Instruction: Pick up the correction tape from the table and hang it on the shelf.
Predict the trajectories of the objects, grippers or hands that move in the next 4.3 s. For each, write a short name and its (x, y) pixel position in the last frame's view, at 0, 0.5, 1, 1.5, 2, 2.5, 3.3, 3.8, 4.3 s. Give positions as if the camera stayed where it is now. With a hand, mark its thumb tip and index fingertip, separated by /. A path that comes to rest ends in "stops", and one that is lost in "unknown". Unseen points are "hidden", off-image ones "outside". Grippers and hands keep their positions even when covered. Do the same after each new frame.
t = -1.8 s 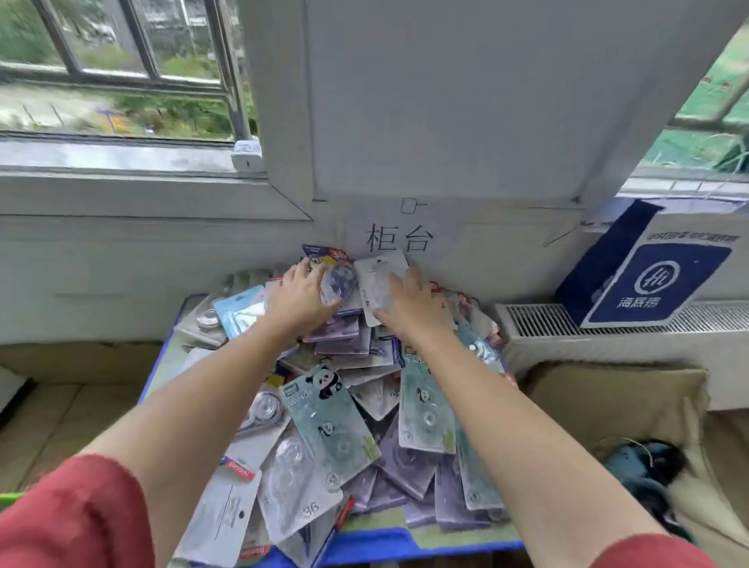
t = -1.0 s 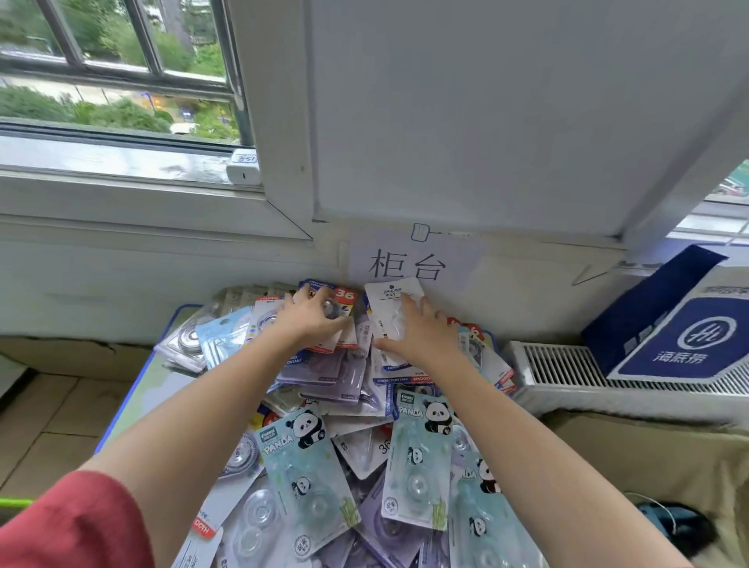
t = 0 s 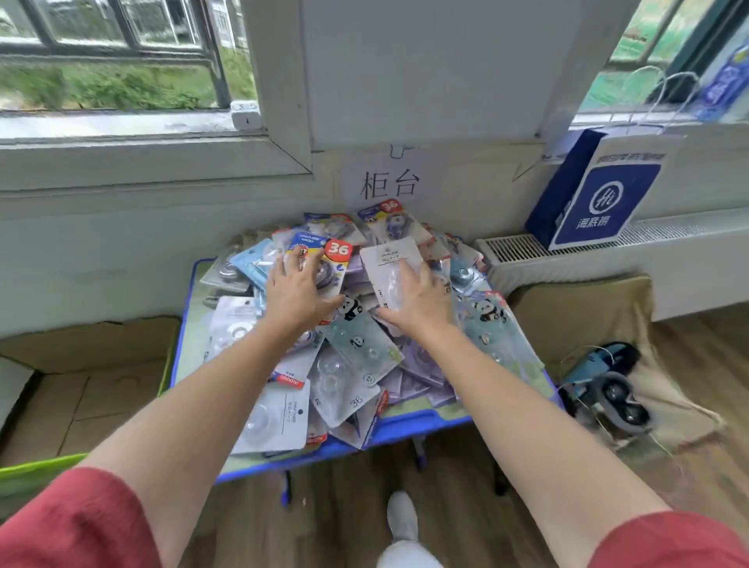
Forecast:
blue and red correction tape pack: (316, 275) (354, 436) outside hidden hidden hidden hidden hidden hidden
white correction tape pack: (396, 279) (462, 480) outside hidden hidden hidden hidden hidden hidden
left hand: (342, 293)/(319, 249) (388, 456)/(356, 391) outside unknown
right hand: (377, 309)/(403, 260) (425, 484)/(463, 414) outside unknown

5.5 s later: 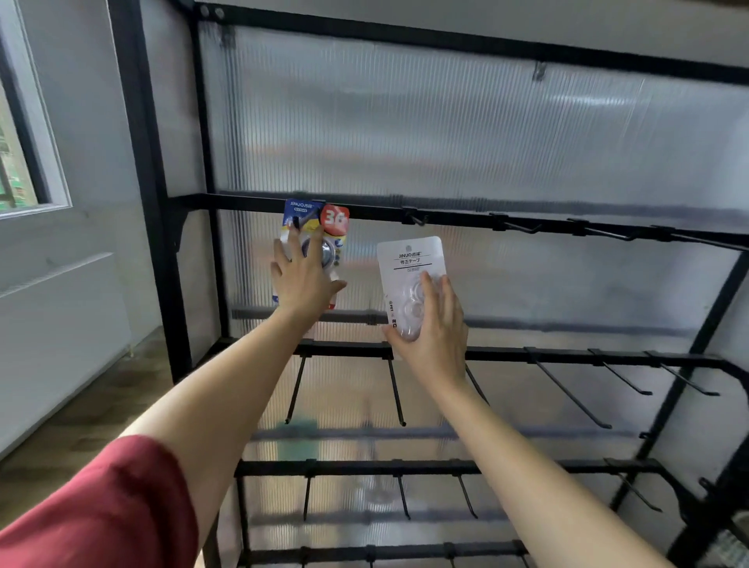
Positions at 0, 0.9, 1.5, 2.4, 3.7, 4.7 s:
blue and red correction tape pack: (312, 252) (317, 256) (317, 253) (315, 280) stops
white correction tape pack: (414, 295) (432, 275) (408, 256) (403, 286) stops
left hand: (341, 280)/(316, 225) (353, 299)/(333, 246) (337, 292)/(317, 240) (356, 563)/(334, 484) unknown
right hand: (382, 325)/(423, 271) (395, 300)/(443, 242) (379, 283)/(414, 235) (421, 540)/(429, 470) unknown

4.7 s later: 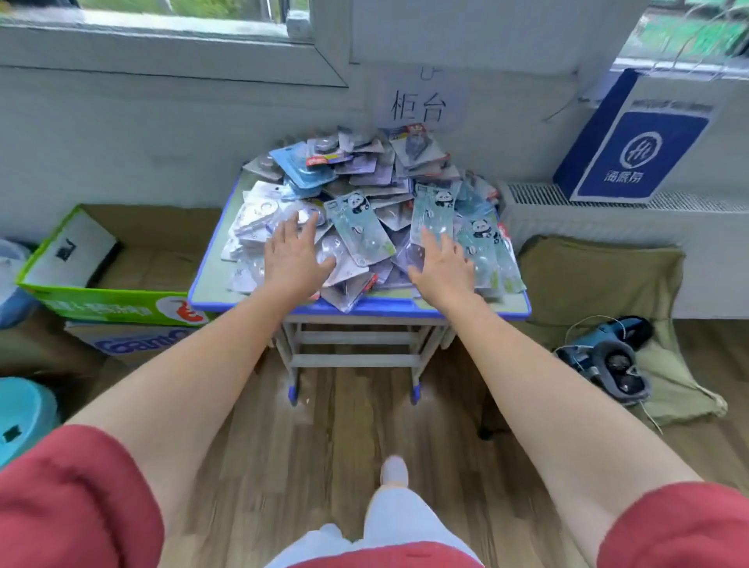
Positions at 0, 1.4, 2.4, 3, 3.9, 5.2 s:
blue and red correction tape pack: (360, 141) (361, 127) (369, 220) (736, 567) hidden hidden
blue and red correction tape pack: (415, 146) (411, 133) (450, 258) outside hidden hidden
left hand: (330, 252)/(311, 210) (383, 148)/(366, 122) (395, 248)/(389, 205) outside unknown
right hand: (411, 262)/(427, 225) (396, 157)/(416, 128) (426, 278)/(471, 244) outside unknown

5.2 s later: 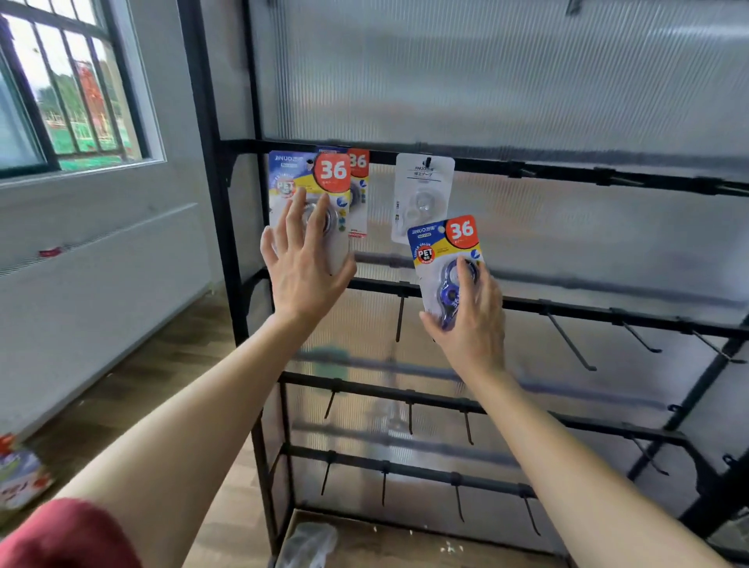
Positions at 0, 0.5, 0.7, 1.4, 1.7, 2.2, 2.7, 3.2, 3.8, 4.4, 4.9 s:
blue and red correction tape pack: (310, 213) (310, 209) (317, 204) (338, 193) (329, 170) (329, 170) (329, 170) hidden hidden hidden hidden
blue and red correction tape pack: (451, 275) (453, 263) (459, 259) (461, 258) (445, 259) (352, 223) (333, 213) (349, 194) (345, 202) (345, 202) hidden
left hand: (353, 249)/(322, 195) (347, 244)/(320, 191) (357, 240)/(336, 185) (366, 227)/(356, 173) (332, 239)/(315, 194) (270, 242)/(250, 196) (269, 237)/(255, 190) (285, 224)/(270, 178) (278, 262)/(268, 216) (267, 439)/(256, 383) outside
right hand: (420, 312)/(462, 265) (421, 293)/(466, 249) (425, 288)/(471, 245) (429, 282)/(473, 239) (414, 287)/(458, 241) (320, 265)/(361, 207) (285, 247)/(330, 197) (313, 225)/(348, 185) (322, 270)/(345, 229) (328, 460)/(345, 405) outside

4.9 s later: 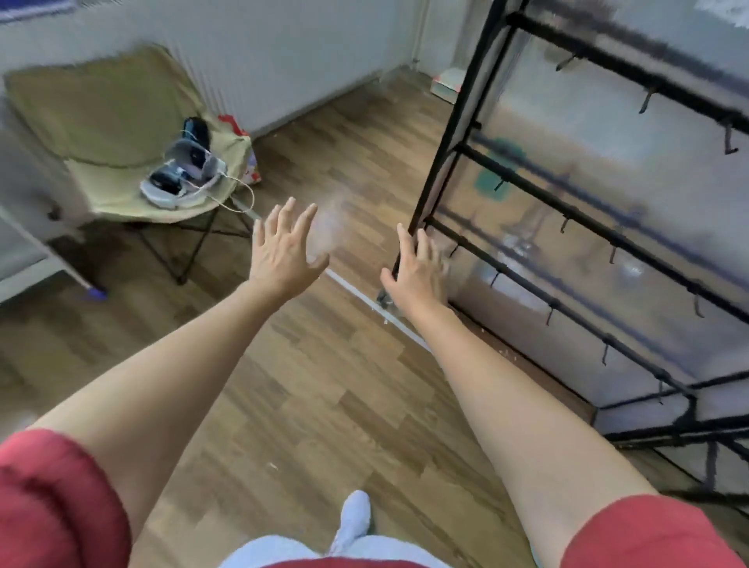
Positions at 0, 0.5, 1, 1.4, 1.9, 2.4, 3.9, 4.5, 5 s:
white correction tape pack: hidden outside outside outside outside outside outside outside (67, 289)
teal panda correction tape pack: hidden outside outside outside outside outside outside outside (196, 325)
left hand: (326, 248)/(310, 199) outside outside outside outside outside outside outside (84, 335)/(108, 259)
right hand: (386, 265)/(404, 222) outside outside outside outside outside outside outside (173, 360)/(230, 330)

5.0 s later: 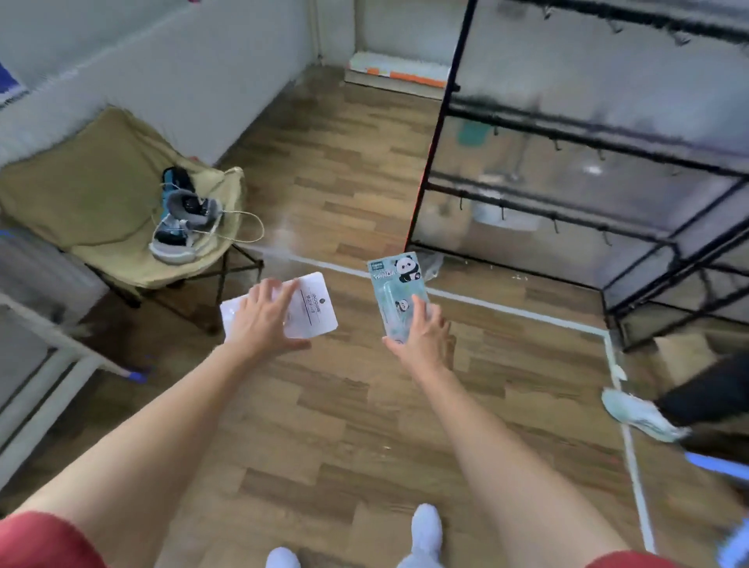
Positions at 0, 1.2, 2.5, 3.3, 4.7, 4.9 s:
white correction tape pack: (281, 312) (603, 10) outside outside outside outside
teal panda correction tape pack: (400, 296) (726, 9) outside outside stops
left hand: (312, 343)/(296, 278) (609, 54)/outside outside outside outside outside
right hand: (386, 335)/(416, 295) (673, 54)/(732, 20) outside outside outside outside

